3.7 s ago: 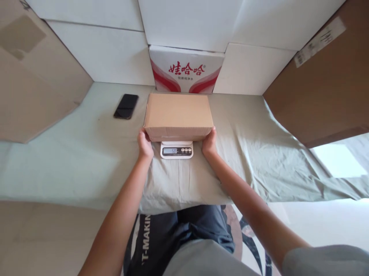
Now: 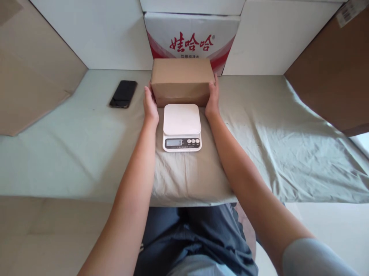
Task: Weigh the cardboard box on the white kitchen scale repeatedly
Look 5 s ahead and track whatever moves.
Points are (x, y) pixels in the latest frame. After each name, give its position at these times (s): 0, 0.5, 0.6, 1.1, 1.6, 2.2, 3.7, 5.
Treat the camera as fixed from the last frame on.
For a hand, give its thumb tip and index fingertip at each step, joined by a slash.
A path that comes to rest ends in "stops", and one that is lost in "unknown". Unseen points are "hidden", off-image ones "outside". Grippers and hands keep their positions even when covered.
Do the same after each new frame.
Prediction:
small brown cardboard box: (182, 81) (183, 81) (183, 81) (183, 81) (183, 81) (183, 80) (184, 98) (185, 98)
left hand: (137, 83)/(156, 82) (133, 91)/(146, 85) (136, 91)/(149, 84) (139, 90)/(150, 83) (142, 85)/(154, 82) (145, 87)/(159, 87) (140, 127)/(150, 108) (114, 125)/(120, 104)

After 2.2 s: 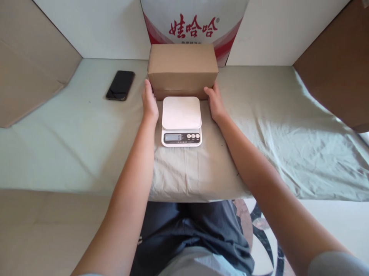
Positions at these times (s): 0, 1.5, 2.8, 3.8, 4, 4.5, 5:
small brown cardboard box: (183, 70) (184, 89) stops
left hand: (142, 77)/(157, 78) (136, 120)/(147, 101) (109, 118)/(115, 95) (117, 110)/(129, 95) (118, 111)/(133, 96) (120, 110)/(134, 96) (123, 110)/(143, 97)
right hand: (204, 86)/(201, 78) (211, 123)/(215, 96) (243, 107)/(239, 89) (237, 103)/(231, 91) (236, 103)/(230, 92) (232, 102)/(225, 94) (230, 103)/(226, 94)

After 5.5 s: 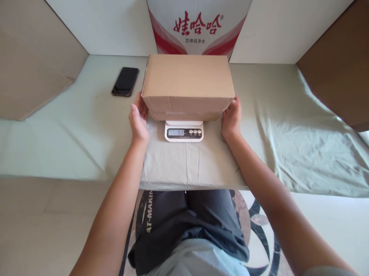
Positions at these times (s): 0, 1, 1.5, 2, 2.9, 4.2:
small brown cardboard box: (188, 87) (192, 86) (190, 55) (188, 65) (188, 67) (186, 79)
left hand: (130, 103)/(147, 96) (134, 104)/(159, 95) (141, 58)/(163, 64) (146, 68)/(163, 70) (147, 72)/(162, 72) (135, 113)/(150, 102)
right hand: (229, 101)/(226, 93) (243, 96)/(218, 87) unknown

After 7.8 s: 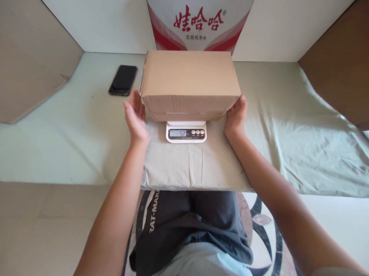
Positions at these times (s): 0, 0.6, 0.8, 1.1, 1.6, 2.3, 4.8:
small brown cardboard box: (190, 85) (190, 85) (190, 85) (190, 85) (189, 85) (189, 84) (187, 64)
left hand: (123, 105)/(140, 93) (129, 104)/(149, 96) (131, 105)/(151, 98) (132, 104)/(151, 98) (135, 105)/(153, 100) (139, 107)/(156, 100) (148, 67)/(160, 69)
right hand: (242, 96)/(231, 91) (241, 98)/(229, 91) (241, 98)/(228, 90) (241, 98)/(229, 90) (242, 97)/(226, 89) (238, 99)/(219, 98) (217, 74)/(210, 64)

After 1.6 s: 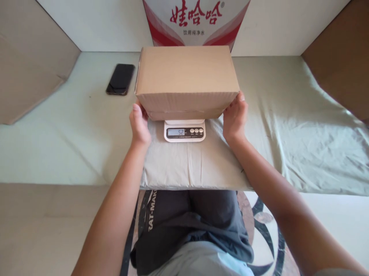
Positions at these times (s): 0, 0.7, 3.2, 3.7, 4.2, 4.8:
small brown cardboard box: (187, 82) (187, 82) (185, 61) (185, 60) (179, 42) (189, 74)
left hand: (131, 105)/(151, 99) (135, 107)/(153, 99) (145, 65)/(157, 67) (149, 64)/(159, 67) (143, 61)/(151, 55) (141, 114)/(150, 94)
right hand: (241, 93)/(226, 85) (237, 95)/(218, 95) (216, 70)/(209, 61) (212, 69)/(211, 59) (213, 55)/(217, 35) (232, 109)/(227, 72)

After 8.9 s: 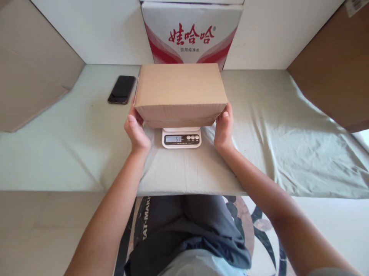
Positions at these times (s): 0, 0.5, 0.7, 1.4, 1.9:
small brown cardboard box: (180, 95) (180, 94) (182, 95) (182, 58) (182, 74)
left hand: (125, 115)/(143, 101) (121, 120)/(145, 105) (129, 120)/(148, 103) (128, 62)/(154, 68) (140, 73)/(160, 77)
right hand: (224, 111)/(220, 95) (221, 116)/(211, 97) (215, 117)/(209, 96) (208, 78)/(210, 59) (204, 82)/(204, 70)

